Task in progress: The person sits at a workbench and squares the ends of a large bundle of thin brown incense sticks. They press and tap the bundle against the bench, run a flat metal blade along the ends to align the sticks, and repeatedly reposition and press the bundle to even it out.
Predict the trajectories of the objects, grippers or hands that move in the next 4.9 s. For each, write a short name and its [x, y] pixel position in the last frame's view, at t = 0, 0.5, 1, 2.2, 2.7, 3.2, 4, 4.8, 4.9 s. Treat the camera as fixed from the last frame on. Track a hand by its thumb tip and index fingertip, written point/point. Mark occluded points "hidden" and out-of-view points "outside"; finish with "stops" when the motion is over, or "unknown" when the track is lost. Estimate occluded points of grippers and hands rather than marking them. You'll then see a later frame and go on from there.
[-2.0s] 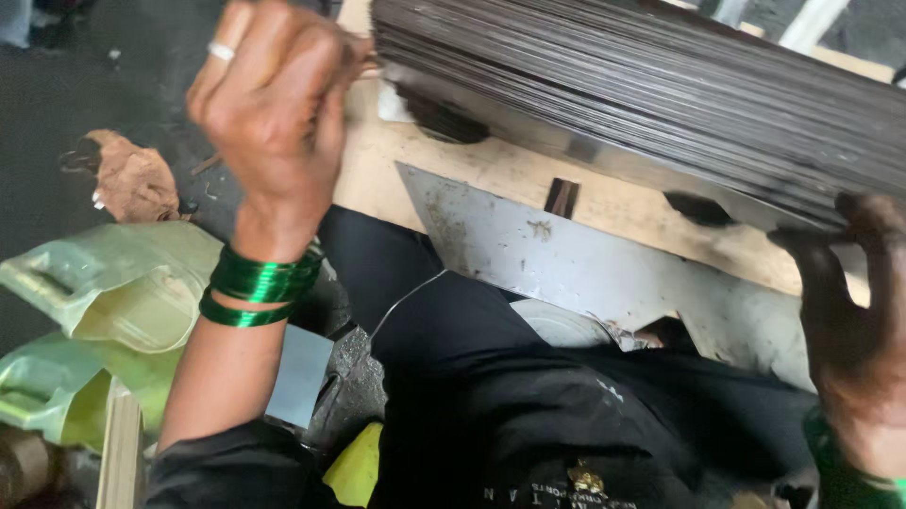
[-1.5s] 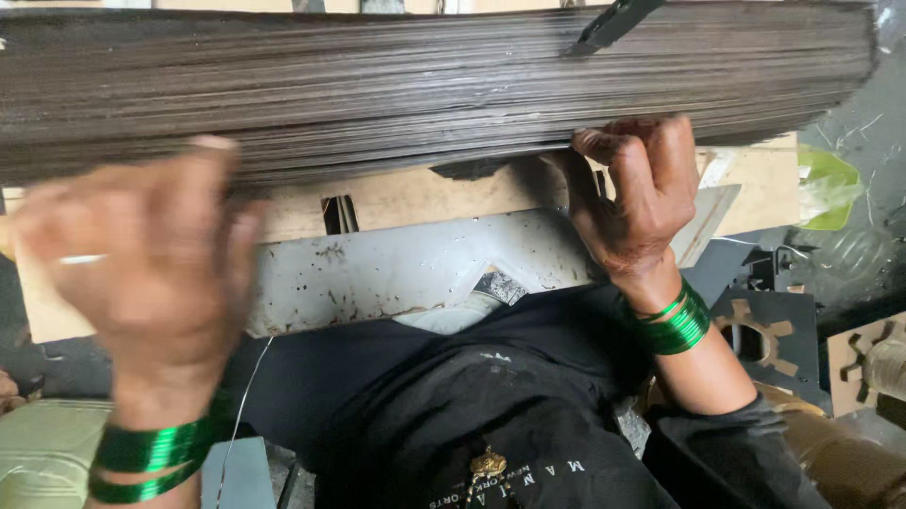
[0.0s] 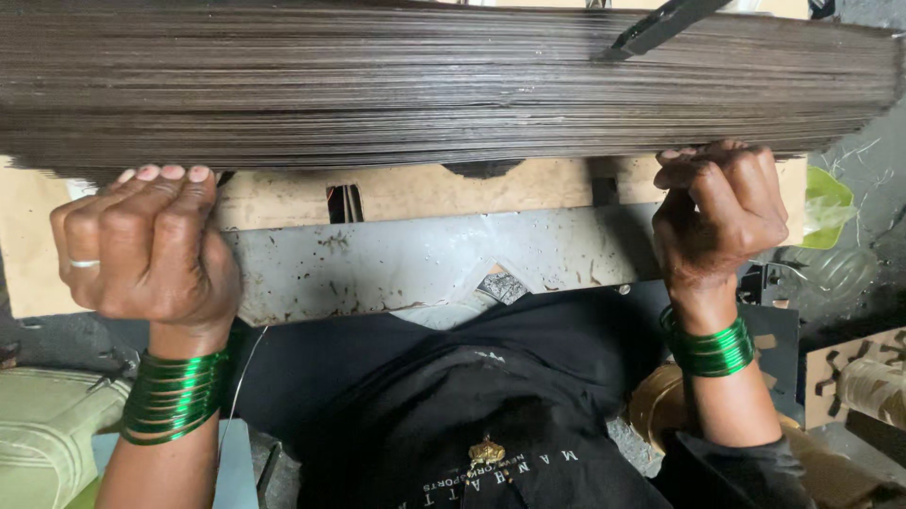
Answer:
dark flat metal knife blade: [665, 23] [665, 23] [665, 23] [665, 23] [665, 23] [665, 23] outside [883, 298] [877, 293]
thin grey notched metal sheet: [474, 243] [474, 243] [488, 241] [499, 273] [571, 242] [574, 237] [488, 225] [455, 237] [444, 237]
left hand: [203, 168]/[205, 181] [425, 263]/[410, 196] [472, 300]/[452, 215] [404, 294]/[426, 264] [477, 269]/[508, 224] [506, 252]/[550, 206] [448, 248]/[478, 203] [426, 275]/[438, 212] [418, 274]/[428, 214]
right hand: [681, 187]/[669, 175] [604, 226]/[617, 201] [531, 297]/[552, 192] [745, 279]/[737, 251] [897, 167]/[899, 164] [881, 159]/[894, 146] [591, 58]/[584, 14] [833, 328]/[835, 300] [822, 306]/[831, 286]

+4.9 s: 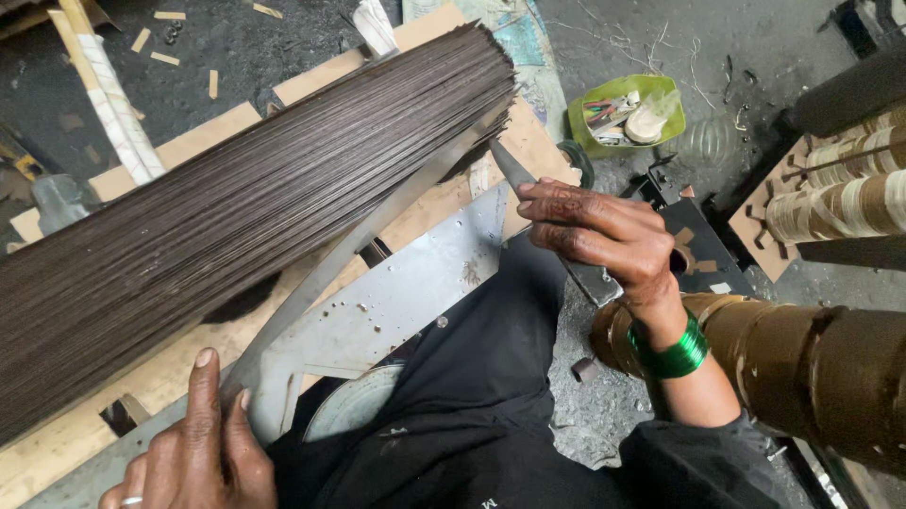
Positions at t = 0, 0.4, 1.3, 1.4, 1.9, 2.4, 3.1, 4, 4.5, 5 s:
dark flat metal knife blade: [555, 223] [538, 242] [583, 154] [584, 174] [592, 188] [724, 47] [434, 37] [400, 56] stops
thin grey notched metal sheet: [255, 356] [264, 363] [293, 328] [296, 324] [290, 321] [244, 328] [180, 330] [160, 332] [208, 290] [225, 291]
left hand: [238, 407]/[202, 357] [249, 408]/[216, 367] [276, 376]/[247, 325] [282, 374]/[257, 316] [246, 340]/[300, 283] [200, 346]/[243, 255] [199, 315]/[192, 329] [145, 354]/[135, 330] outside [7, 470]/outside
right hand: [543, 249]/[539, 230] [534, 264]/[532, 254] [582, 144]/[581, 144] [576, 161]/[584, 161] [577, 156]/[583, 166] [692, 59]/[692, 35] [479, 101]/outside [457, 108]/[456, 1] [486, 140]/[475, 140] [478, 139]/[468, 151]

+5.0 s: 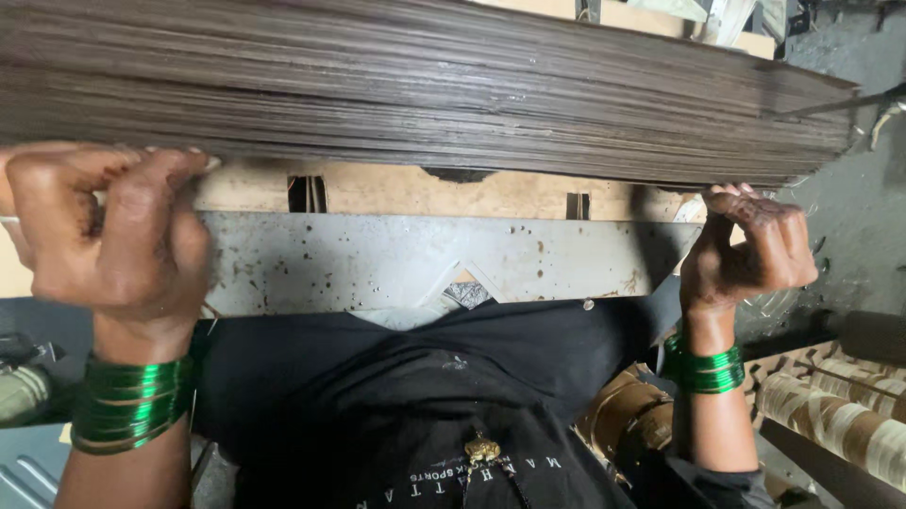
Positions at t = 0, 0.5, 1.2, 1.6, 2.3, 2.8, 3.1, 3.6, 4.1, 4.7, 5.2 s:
thin grey notched metal sheet: [460, 243] [460, 243] [429, 264] [393, 253] [368, 168] [363, 148] [429, 159] [435, 144] [442, 151] [437, 150] hidden
left hand: [186, 186]/[198, 171] [247, 166]/[255, 148] [413, 282]/[444, 254] [166, 251]/[158, 221] outside outside [40, 152]/outside [332, 168]/[354, 72] [414, 153]/[505, 70] [331, 174]/[417, 52] [303, 161]/[403, 153]
right hand: [727, 190]/[719, 195] [690, 191]/[689, 191] [526, 291]/[570, 224] [574, 292]/[576, 265] [582, 243]/[590, 230] [580, 193]/[588, 170] [586, 179]/[595, 160] [569, 163]/[583, 157] [568, 156]/[578, 174] [552, 170]/[599, 101] [575, 180]/[526, 167]

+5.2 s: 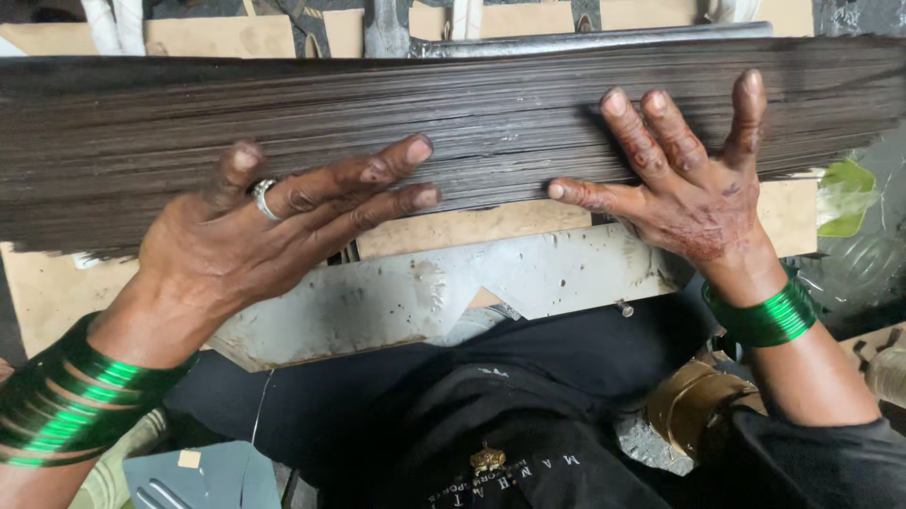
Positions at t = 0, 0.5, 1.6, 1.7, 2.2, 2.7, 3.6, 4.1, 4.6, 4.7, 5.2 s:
dark flat metal knife blade: [904, 82] [904, 82] [904, 82] [904, 82] [904, 82] [904, 82] [796, 219] [796, 168] [765, 185] [769, 180] outside
thin grey notched metal sheet: [474, 270] [486, 263] [586, 256] [608, 255] [624, 271] [606, 285] stops
left hand: [338, 212]/[424, 193] [470, 331]/[468, 233] [475, 291]/[527, 247] [496, 289]/[551, 240] [524, 331]/[574, 293] [539, 311]/[624, 263] [726, 256]/[788, 205] [777, 179]/[772, 179] [758, 194]/[758, 194] [741, 179]/[750, 184] outside
right hand: [604, 181]/[550, 177] [588, 252]/[570, 229] [876, 188]/[870, 181] [885, 183]/[876, 183] [864, 173]/[864, 175] [875, 171]/[869, 172] [814, 231]/[825, 206] [770, 187]/[794, 157] [753, 191]/[769, 167] [749, 191]/[771, 171] [871, 115]/outside

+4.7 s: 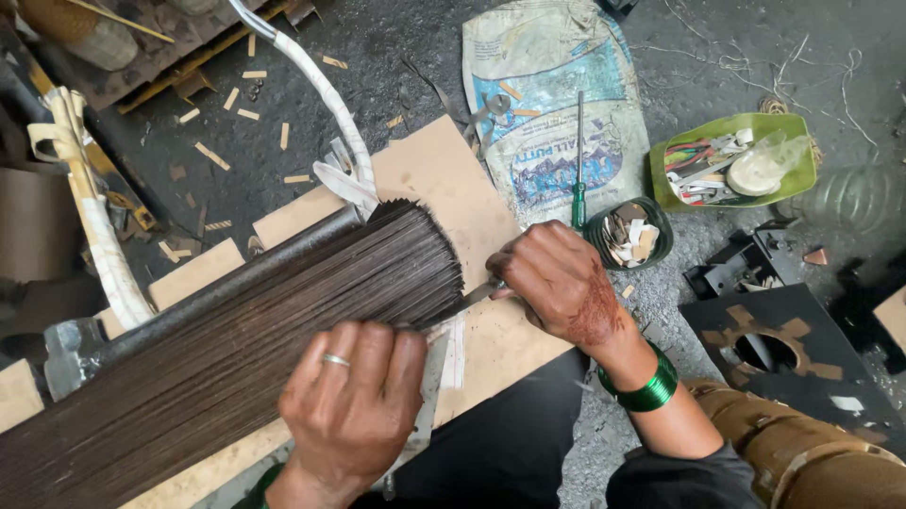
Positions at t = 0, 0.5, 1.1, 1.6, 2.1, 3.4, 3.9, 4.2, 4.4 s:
dark flat metal knife blade: [467, 300] [481, 207] [452, 313] [477, 205] [541, 253] hidden hidden hidden hidden
thin grey notched metal sheet: [269, 481] [269, 481] [269, 481] [269, 481] [235, 497] outside outside outside outside
left hand: [398, 335]/[405, 339] [430, 219]/[427, 241] [402, 347]/[402, 362] [439, 199]/[422, 226] outside/[203, 458] outside outside outside outside
right hand: [496, 292]/[498, 269] [523, 203]/[549, 196] [503, 302]/[488, 274] [543, 174]/[540, 153] [549, 281]/[554, 259] [453, 406]/[409, 387] unknown

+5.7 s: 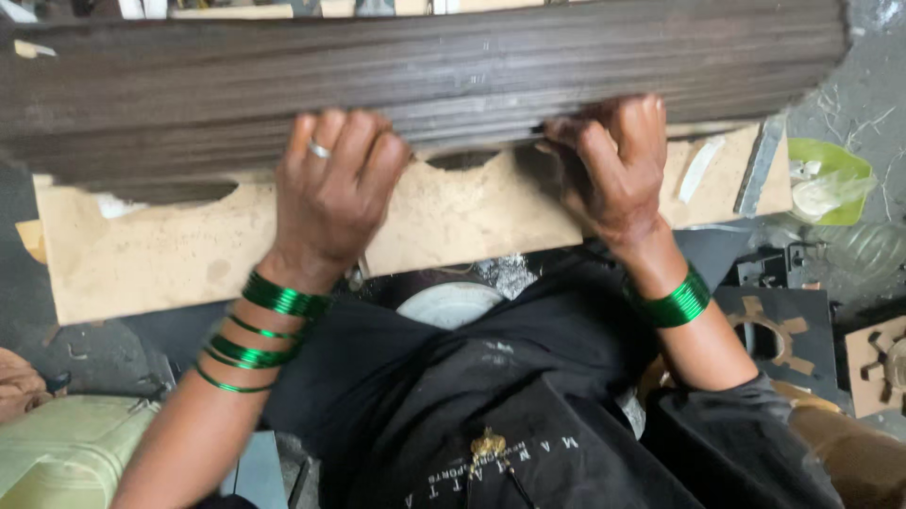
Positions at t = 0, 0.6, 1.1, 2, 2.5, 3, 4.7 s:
bunch of grey metal sheets: hidden hidden hidden [53, 352] [122, 268] [150, 255] hidden
left hand: [389, 142]/[384, 148] [322, 178]/[373, 99] [359, 185]/[406, 112] [391, 147]/[362, 49] [138, 321]/[102, 330] [148, 319]/[124, 314] unknown
right hand: [545, 140]/[557, 122] [559, 143]/[517, 107] [586, 147]/[542, 125] [559, 99]/outside [414, 191]/[386, 139] [450, 204]/[440, 160] [755, 204]/outside

